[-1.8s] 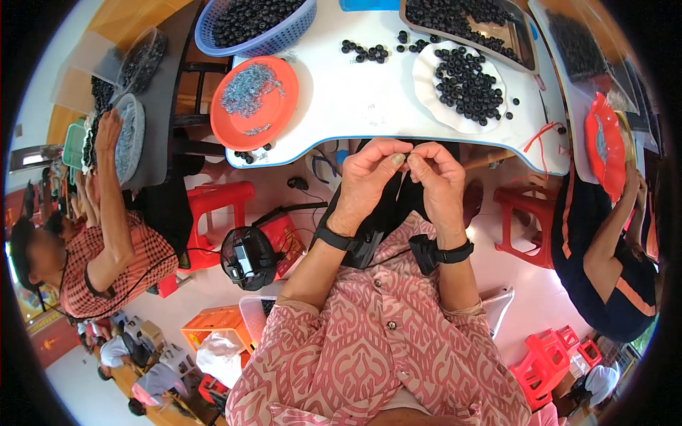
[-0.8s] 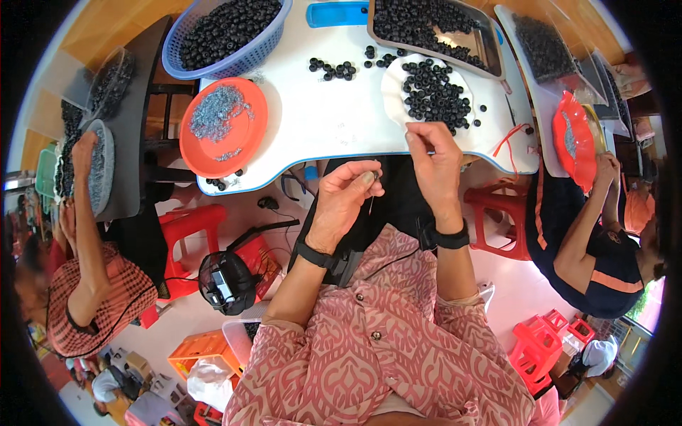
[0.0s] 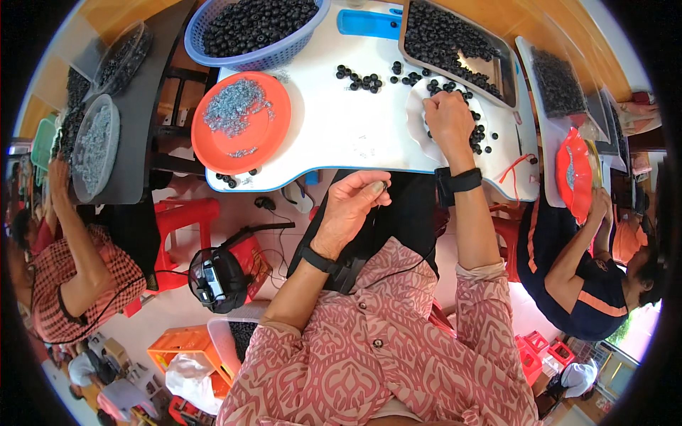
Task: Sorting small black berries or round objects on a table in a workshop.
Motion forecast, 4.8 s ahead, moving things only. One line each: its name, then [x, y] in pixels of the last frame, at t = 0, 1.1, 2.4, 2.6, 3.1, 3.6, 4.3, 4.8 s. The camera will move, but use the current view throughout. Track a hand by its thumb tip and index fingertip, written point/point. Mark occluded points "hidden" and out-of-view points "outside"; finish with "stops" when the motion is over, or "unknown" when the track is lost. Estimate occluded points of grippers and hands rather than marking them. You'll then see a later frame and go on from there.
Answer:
thin metal pick tool: [378, 202] [386, 206] [382, 217] stops
small black round cap: hidden [401, 174] [403, 193] [401, 193] [400, 193] stops
right hand: [429, 102]/[435, 103] [406, 179]/[399, 166] [403, 197]/[408, 189] [401, 198]/[406, 190] stops

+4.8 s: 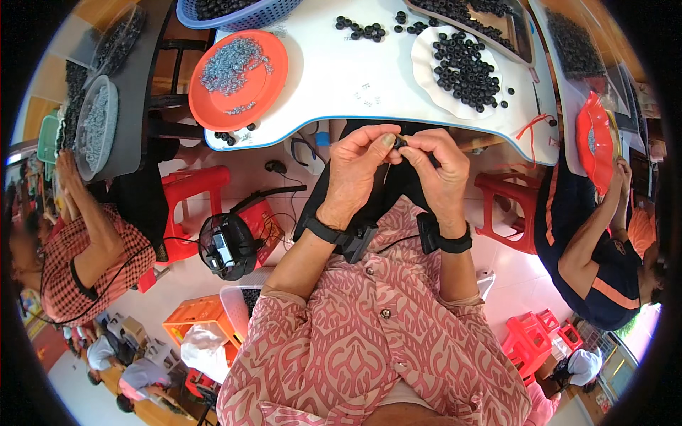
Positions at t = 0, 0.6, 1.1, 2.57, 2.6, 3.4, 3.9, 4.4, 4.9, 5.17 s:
thin metal pick tool: [387, 171] [387, 173] [389, 171] [396, 155] [396, 153] [395, 158] [399, 152] [398, 153] [401, 160] [405, 159]
small black plastic wheel: [396, 141] [401, 147] hidden [380, 143] [380, 141] hidden hidden hidden hidden hidden
small black round cap: [403, 143] [405, 147] hidden [380, 143] [380, 141] hidden hidden hidden hidden hidden
left hand: [388, 137]/[396, 128] [392, 145]/[399, 135] [395, 147]/[399, 137] [370, 136]/[385, 131] [370, 135]/[385, 130] outside [349, 44]/[344, 37] [343, 53]/[338, 52] [399, 128]/[400, 120] [407, 126]/[406, 120]
right hand: [406, 149]/[411, 141] [409, 152]/[415, 145] [404, 155]/[411, 149] [407, 151]/[406, 144] [407, 150]/[406, 143] [386, 157]/[387, 150] [388, 154]/[388, 149] [388, 154]/[389, 150] [405, 143]/[406, 130] [411, 142]/[411, 132]

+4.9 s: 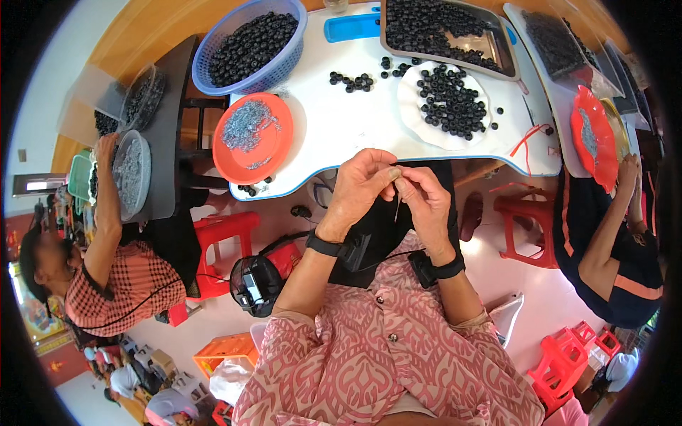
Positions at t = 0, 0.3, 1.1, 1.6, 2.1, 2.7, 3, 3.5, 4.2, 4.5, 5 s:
thin metal pick tool: [399, 198] [402, 197] [403, 192] [402, 193] [400, 196] [400, 199] [401, 202] [400, 203] [397, 202] [397, 203] [391, 213]
small black plastic wheel: [350, 89] [350, 89] [363, 110] [373, 126] [386, 165] [390, 171] [395, 175] [400, 177] [402, 178] [403, 181] [400, 184]
left hand: [393, 170]/[394, 161] [400, 167]/[400, 160] [357, 95]/[344, 91] [371, 131]/[372, 118] [376, 168]/[389, 153] [383, 177]/[388, 160] [385, 178]/[395, 164] [393, 181]/[398, 166] [397, 182]/[401, 166] stops
right hand: [400, 182]/[400, 170] [406, 181]/[405, 171] [396, 187]/[398, 182] [398, 187]/[399, 182] [405, 186]/[405, 181] [414, 186]/[415, 177] [410, 187]/[411, 176] [410, 186]/[410, 176] [410, 185]/[410, 178] stops

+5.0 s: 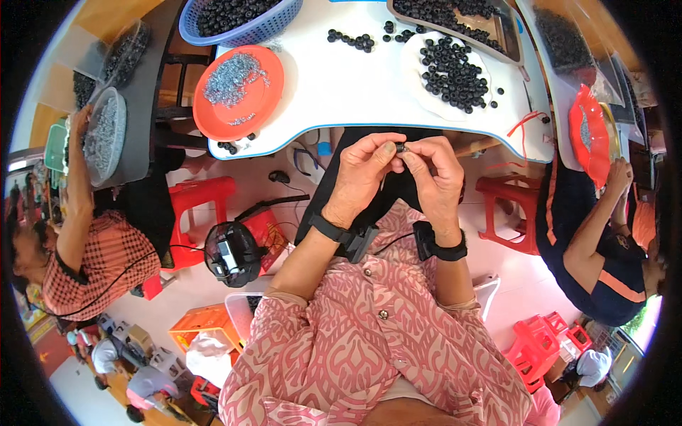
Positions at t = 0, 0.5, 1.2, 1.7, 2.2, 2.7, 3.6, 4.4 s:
thin metal pick tool: [385, 178] hidden hidden hidden hidden hidden [361, 156] [368, 154]
small black plastic wheel: [400, 147] [404, 145] [389, 145] [390, 157] hidden hidden hidden [368, 147]
left hand: [392, 146]/[400, 135] [394, 150]/[404, 134] [377, 148]/[386, 131] [382, 158]/[393, 141] [400, 181]/[413, 169] [395, 170]/[407, 160] [356, 144]/[366, 135] [361, 146]/[370, 138]
right hand: [411, 153]/[412, 147] [415, 148]/[413, 144] [407, 148]/[405, 144] [400, 161]/[400, 160] [413, 179]/[414, 180] [410, 173]/[409, 174] [368, 114]/[368, 109] [439, 86]/[440, 75]

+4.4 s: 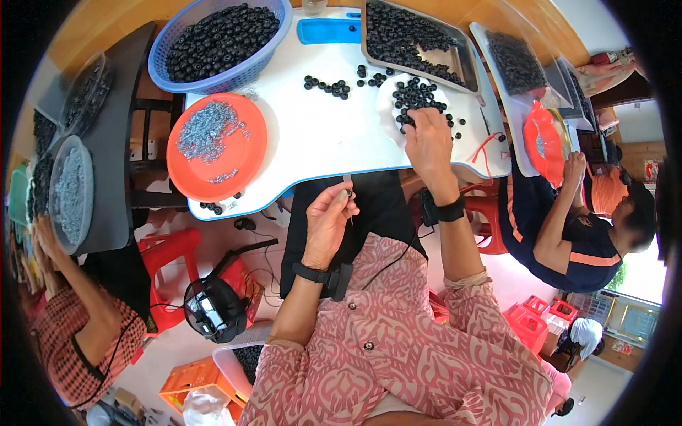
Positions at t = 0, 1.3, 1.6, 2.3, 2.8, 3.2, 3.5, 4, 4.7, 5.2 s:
small black plastic wheel: [350, 193] [351, 195] [352, 196] [351, 195] [353, 196] [353, 197] [355, 197] [356, 199] [363, 198] [367, 196]
left hand: [343, 193]/[350, 184] [346, 195]/[353, 187] [346, 194]/[354, 187] [347, 195]/[353, 188] [348, 195]/[355, 188] [349, 197]/[356, 189] [349, 197]/[356, 189] [350, 197]/[357, 190] [357, 197]/[364, 189] [369, 193]/[375, 185]
right hand: [410, 126]/[410, 116] [424, 108]/[417, 93] [424, 104]/[420, 94] [429, 112]/[416, 105] [434, 121]/[420, 112] [438, 122]/[433, 117] [423, 113]/[419, 111] [415, 111]/[415, 112] [411, 145]/[415, 140] [383, 193]/[388, 188]

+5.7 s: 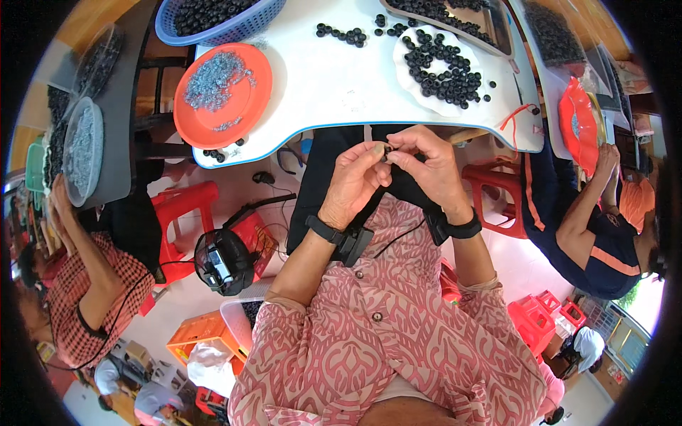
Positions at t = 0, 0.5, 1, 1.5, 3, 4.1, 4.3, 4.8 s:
small black round cap: [392, 149] [390, 152] [396, 149] [394, 152] [391, 157] [381, 156] stops
right hand: [394, 155]/[394, 142] [394, 153]/[392, 145] [401, 150]/[402, 144] [397, 154]/[398, 147] [398, 159]/[401, 152] [390, 164]/[390, 158] [391, 161]/[390, 153] [396, 160]/[394, 153]

